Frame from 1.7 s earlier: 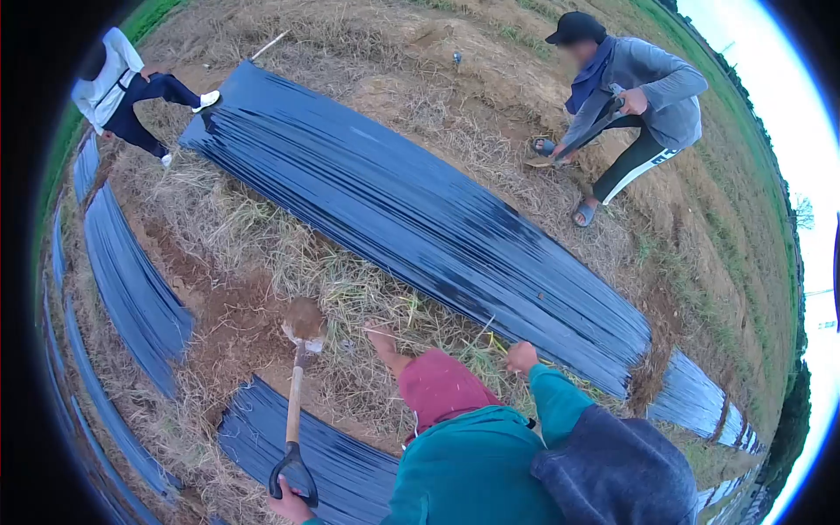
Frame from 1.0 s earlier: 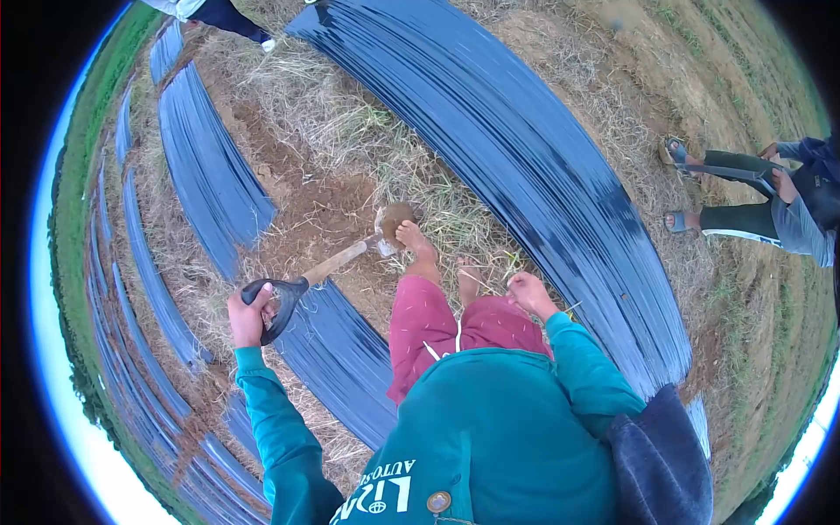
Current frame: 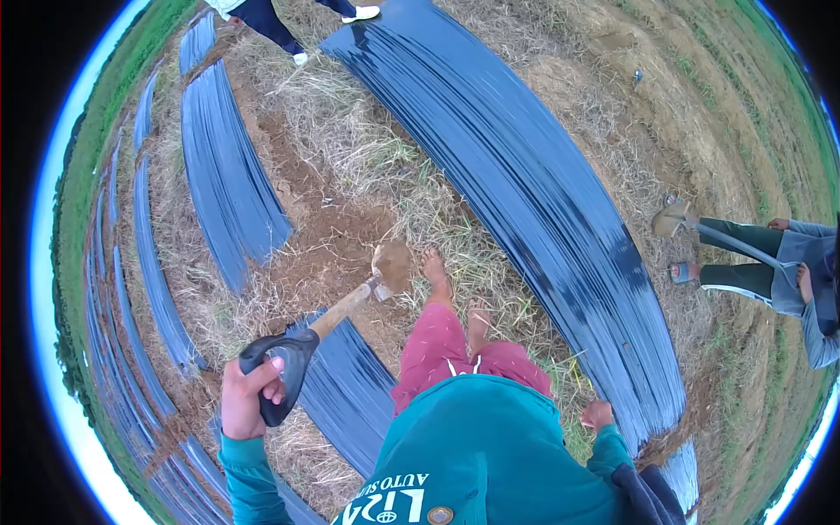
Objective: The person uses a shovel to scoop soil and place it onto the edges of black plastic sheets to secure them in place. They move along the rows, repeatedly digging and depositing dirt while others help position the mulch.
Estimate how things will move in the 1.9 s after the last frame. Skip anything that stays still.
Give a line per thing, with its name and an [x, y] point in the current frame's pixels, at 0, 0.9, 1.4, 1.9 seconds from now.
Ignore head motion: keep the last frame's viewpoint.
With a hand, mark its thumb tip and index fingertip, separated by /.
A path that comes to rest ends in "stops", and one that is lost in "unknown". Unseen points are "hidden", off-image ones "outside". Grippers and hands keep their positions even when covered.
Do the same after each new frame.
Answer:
shovel with wooden shaft and black D-grip: [341, 310] [320, 303] [315, 290] [309, 274]
left hand: [284, 363]/[282, 367] [274, 396]/[264, 382] unknown
right hand: [591, 398]/[584, 398] [329, 300]/[332, 311] unknown

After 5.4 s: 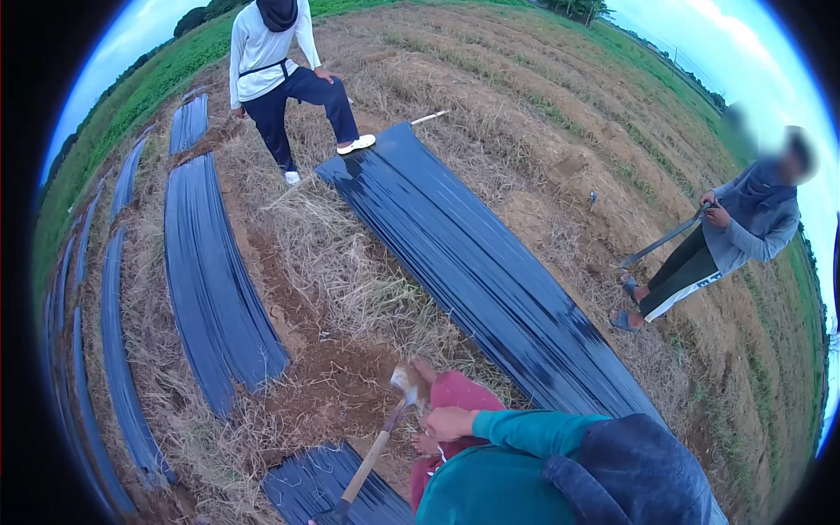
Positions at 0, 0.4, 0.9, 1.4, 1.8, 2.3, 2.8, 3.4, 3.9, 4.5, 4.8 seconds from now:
shovel with wooden shaft and black D-grip: [374, 453] [375, 467] [370, 463] [375, 455] [364, 464] [359, 459] [357, 458] [357, 457] [357, 457] [360, 460] [365, 461]
left hand: [316, 524]/outside outside outside outside [298, 521]/outside [287, 509]/[295, 516] [288, 507]/[296, 514] [288, 508]/[295, 514] [288, 508]/[295, 514] [291, 512]/[298, 517] [297, 515]/[304, 522]
right hand: [429, 434]/[431, 432] [423, 444]/[424, 443] [433, 440]/[437, 440] [403, 432]/[405, 432] [397, 450]/[400, 454] [412, 455]/[416, 459] [413, 458]/[415, 461] [415, 448]/[417, 451] [401, 452]/[403, 455] [394, 441]/[396, 443] [387, 446]/[388, 449]

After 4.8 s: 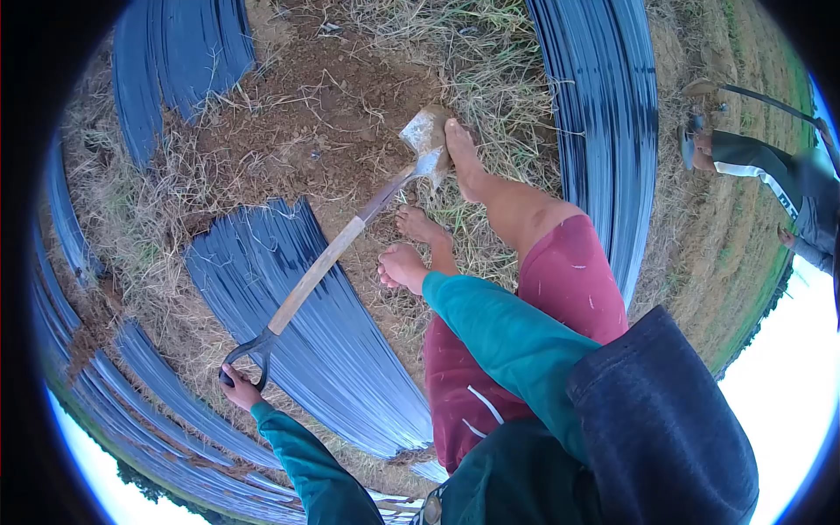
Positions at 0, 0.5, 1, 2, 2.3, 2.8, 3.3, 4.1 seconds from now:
shovel with wooden shaft and black D-grip: [331, 256] [331, 255] [324, 247] [338, 278] [322, 302] [330, 297] [336, 350] [398, 295]
left hand: [222, 363]/[232, 369] [224, 362]/[233, 366] [212, 350]/[222, 356] [220, 414]/[245, 421] [208, 428]/[230, 434] [218, 423]/[236, 425] [257, 493]/[268, 486] outside
right hand: [380, 256]/[380, 260] [396, 211]/[384, 233] [393, 240]/[392, 253] [352, 237]/[353, 242] [325, 267]/[330, 272] [347, 250]/[347, 252] [334, 312]/[336, 316] [391, 194]/[396, 200]

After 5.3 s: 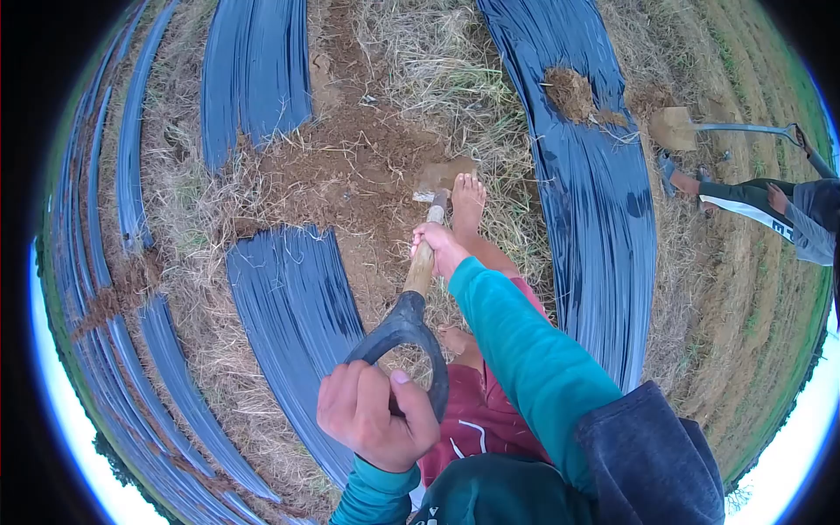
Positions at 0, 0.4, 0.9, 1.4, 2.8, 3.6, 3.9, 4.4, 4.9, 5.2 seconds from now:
shovel with wooden shaft and black D-grip: [421, 269] [399, 227] [407, 253] [425, 273] [441, 266] [442, 250] [442, 245] [444, 253] [441, 242] [440, 234]
left hand: [399, 377]/[389, 405] [356, 316]/[354, 331] [394, 372]/[386, 380] [368, 363]/[367, 368] [419, 380]/[430, 384] [421, 365]/[433, 370] [419, 361]/[430, 365] [419, 363]/[431, 365] [420, 352]/[430, 357] [420, 342]/[430, 346]
right hand: [416, 231]/[416, 234] [403, 217]/[403, 220] [402, 265]/[405, 268] [414, 300]/[425, 304] [436, 273]/[443, 277] [436, 245]/[439, 246] [439, 240]/[440, 241] [438, 245]/[453, 234] [438, 237]/[440, 238] [437, 226]/[436, 229]

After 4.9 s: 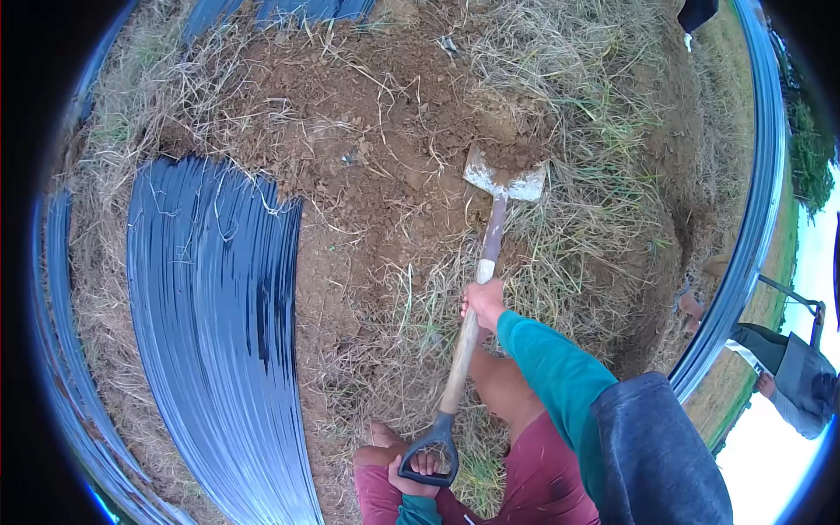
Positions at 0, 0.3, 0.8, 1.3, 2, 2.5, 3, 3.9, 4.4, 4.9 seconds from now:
shovel with wooden shaft and black D-grip: [476, 304] [481, 292] [487, 265] [489, 239] [501, 276] [561, 443] [701, 419] [713, 177] [738, 198] [723, 158]
left hand: [394, 457]/[413, 470] [399, 444]/[417, 457] [402, 413]/[419, 427] [377, 402]/[408, 409] [347, 471]/[366, 467] outside unknown
right hand: [468, 289]/[469, 291] [474, 274]/[473, 278] [482, 239]/[481, 244] [479, 196]/[484, 206] [507, 203]/[506, 206] [575, 368]/[577, 380] [702, 282]/[712, 289] [700, 198]/[700, 222] [712, 210]/[705, 227] [642, 120]/[636, 132]

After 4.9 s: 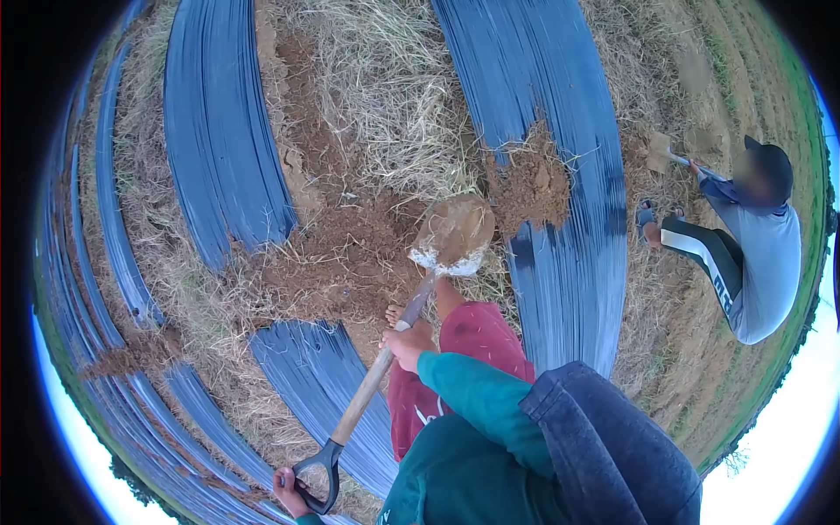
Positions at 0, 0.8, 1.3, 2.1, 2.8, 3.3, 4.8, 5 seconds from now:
shovel with wooden shaft and black D-grip: [387, 356] [386, 453] [407, 469] [457, 436] [492, 372] [490, 360] [508, 404] [513, 402]
left hand: [282, 467]/[286, 471] [370, 478]/[356, 484] [399, 477]/[386, 480] [439, 445]/[419, 450] [524, 325]/[496, 328] [535, 301]/[506, 299] [520, 385]/[500, 396] [513, 395]/[494, 405]
right hand: [384, 330]/[387, 331] [586, 390]/[585, 387] [533, 427]/[531, 428] [562, 392]/[558, 391] [567, 397]/[567, 394] [573, 414]/[570, 411] [540, 432]/[536, 429] [574, 410]/[568, 409]

